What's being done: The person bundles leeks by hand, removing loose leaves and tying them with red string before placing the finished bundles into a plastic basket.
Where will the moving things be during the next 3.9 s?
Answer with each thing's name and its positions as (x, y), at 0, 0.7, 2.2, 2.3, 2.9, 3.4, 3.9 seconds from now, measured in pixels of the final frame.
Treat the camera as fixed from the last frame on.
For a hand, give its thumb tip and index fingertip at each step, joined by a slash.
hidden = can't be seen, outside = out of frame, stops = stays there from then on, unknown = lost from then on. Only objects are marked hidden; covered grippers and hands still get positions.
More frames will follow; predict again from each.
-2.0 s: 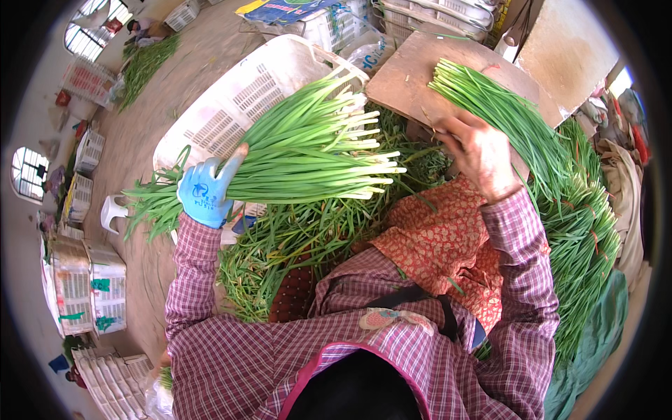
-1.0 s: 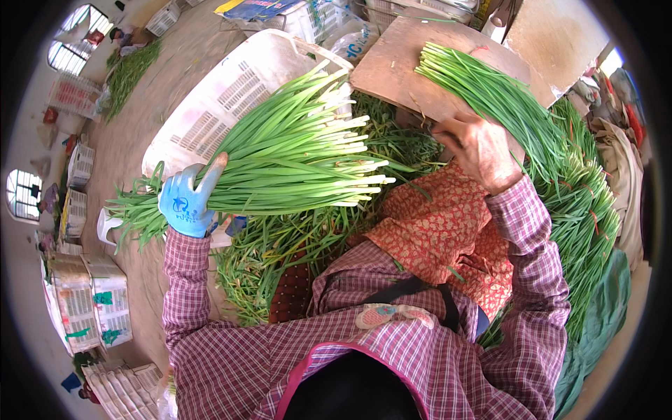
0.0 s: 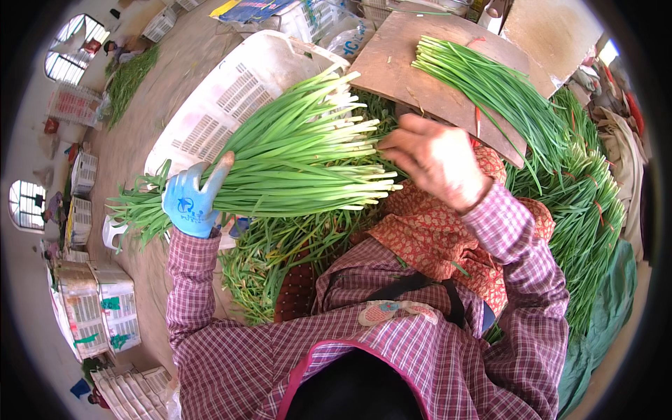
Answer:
bunch of green leeks: (277, 164) (280, 167) (284, 170) (284, 170) (234, 134) (258, 134) (283, 149)
left hand: (212, 184)/(230, 154) (236, 186)/(233, 153) (225, 178)/(246, 155) (225, 178)/(246, 154) (230, 192)/(228, 173) (258, 195)/(256, 181) (278, 207)/(275, 194)
right hand: (392, 155)/(396, 149) (351, 173)/(354, 158) (345, 188)/(345, 174) (345, 181)/(347, 168) (455, 144)/(458, 144) (343, 89)/(354, 88) (351, 79)/(370, 61)

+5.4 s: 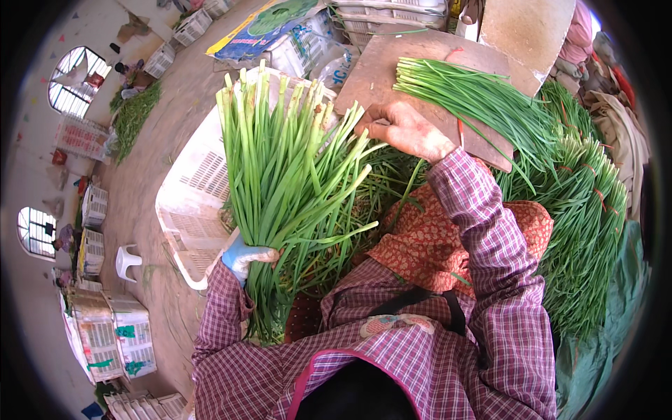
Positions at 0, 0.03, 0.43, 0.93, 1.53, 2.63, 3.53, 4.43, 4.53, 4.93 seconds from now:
bunch of green leeks: (277, 191) (276, 192) (247, 195) (255, 193) (306, 185) (361, 140) (365, 176) (364, 214) (368, 213) (371, 216)
left hand: (271, 252)/(278, 237) (269, 252)/(277, 237) (250, 247)/(263, 229) (257, 247)/(275, 230) (308, 234)/(325, 227) (400, 202)/(357, 161) (257, 179)/(306, 124) (304, 172)/(338, 106) (308, 168)/(341, 108) (317, 155)/(335, 120)
right hand: (366, 126)/(364, 124) (369, 118)/(367, 116) (450, 113)/(457, 98) (341, 169)/(336, 167) (380, 109)/(363, 107) (358, 135)/(348, 125) (414, 181)/(353, 184) (372, 172)/(360, 182) (376, 170)/(376, 164) (330, 163)/(329, 89)

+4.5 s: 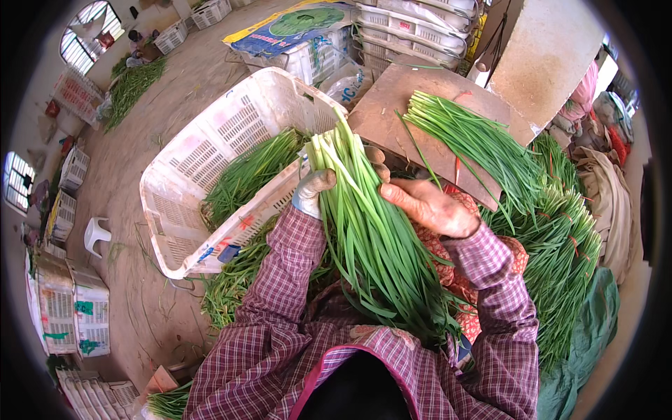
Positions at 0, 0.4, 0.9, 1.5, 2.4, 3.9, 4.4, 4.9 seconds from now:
left hand: (325, 177)/(359, 127) (332, 166)/(351, 137) (320, 169)/(343, 142) (334, 162)/(352, 140) (325, 171)/(335, 158) (326, 177)/(361, 135) (324, 179)/(335, 162) (311, 177)/(329, 157)
right hand: (386, 190)/(379, 185) (353, 175)/(368, 108) (383, 165)/(380, 133) (385, 168)/(390, 158) (481, 22)/(477, 9) unknown

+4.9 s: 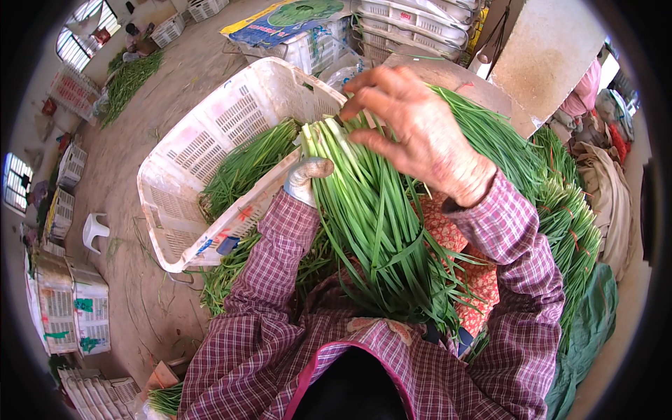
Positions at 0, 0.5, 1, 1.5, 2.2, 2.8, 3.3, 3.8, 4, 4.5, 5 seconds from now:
left hand: (314, 165)/(332, 145) (326, 163)/(347, 133) (327, 164)/(348, 136) (330, 163)/(354, 135) (324, 161)/(354, 127) (319, 159)/(347, 134) (335, 159)/(372, 117) (324, 157)/(359, 128) (330, 159)/(367, 113) (300, 141)/(329, 131) (336, 142)/(373, 128)
right hand: (363, 131)/(361, 114) (373, 190)/(377, 178) (382, 195)/(386, 187) (375, 177)/(382, 174) (574, 63)/(536, 47) (399, 150)/(404, 143) (458, 92)/(467, 85) (414, 125)/(398, 123) (443, 111)/(428, 111) (393, 152)/(393, 145) (419, 146)/(420, 137)

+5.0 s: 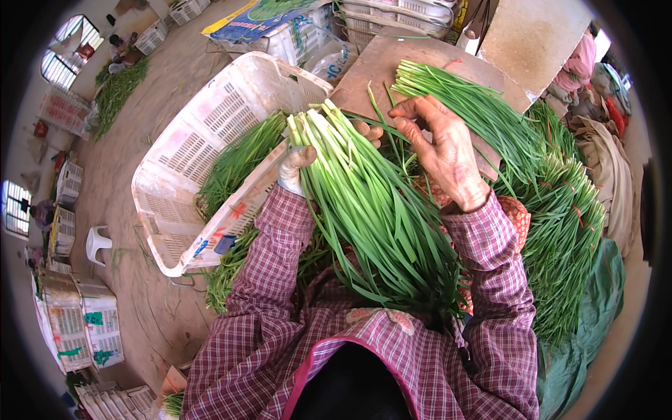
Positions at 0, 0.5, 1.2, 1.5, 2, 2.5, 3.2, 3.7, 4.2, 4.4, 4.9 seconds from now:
bunch of green leeks: (370, 212) (371, 210) (377, 213) (389, 203) (229, 72) (203, 64) (214, 76) (229, 68) (235, 80) (232, 81) (215, 96)
left hand: (312, 130)/(351, 111) (313, 140)/(349, 110) (322, 128)/(341, 112) (354, 119)/(380, 102) unknown
right hand: (400, 124)/(401, 115) (385, 110)/(390, 101) (313, 158)/(310, 137) (325, 71)/(308, 19) (383, 159)/(378, 134) (225, 119)/(194, 64) (363, 157)/(361, 151) (301, 124)/(309, 119) (346, 137)/(342, 138) (385, 130)/(376, 139) (481, 169)/(474, 172)

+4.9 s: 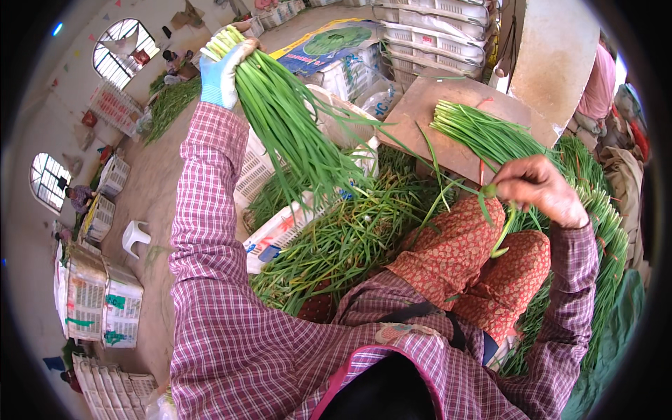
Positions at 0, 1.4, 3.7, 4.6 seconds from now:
bunch of green leeks: (286, 118) (338, 96) (429, 240) (426, 248)
left hand: (249, 42)/(246, 28) outside (481, 345)/(479, 338) (494, 340)/(504, 340)
right hand: (500, 190)/(495, 194) (347, 82)/(369, 73) (517, 236)/(517, 217) (480, 262)/(479, 254)

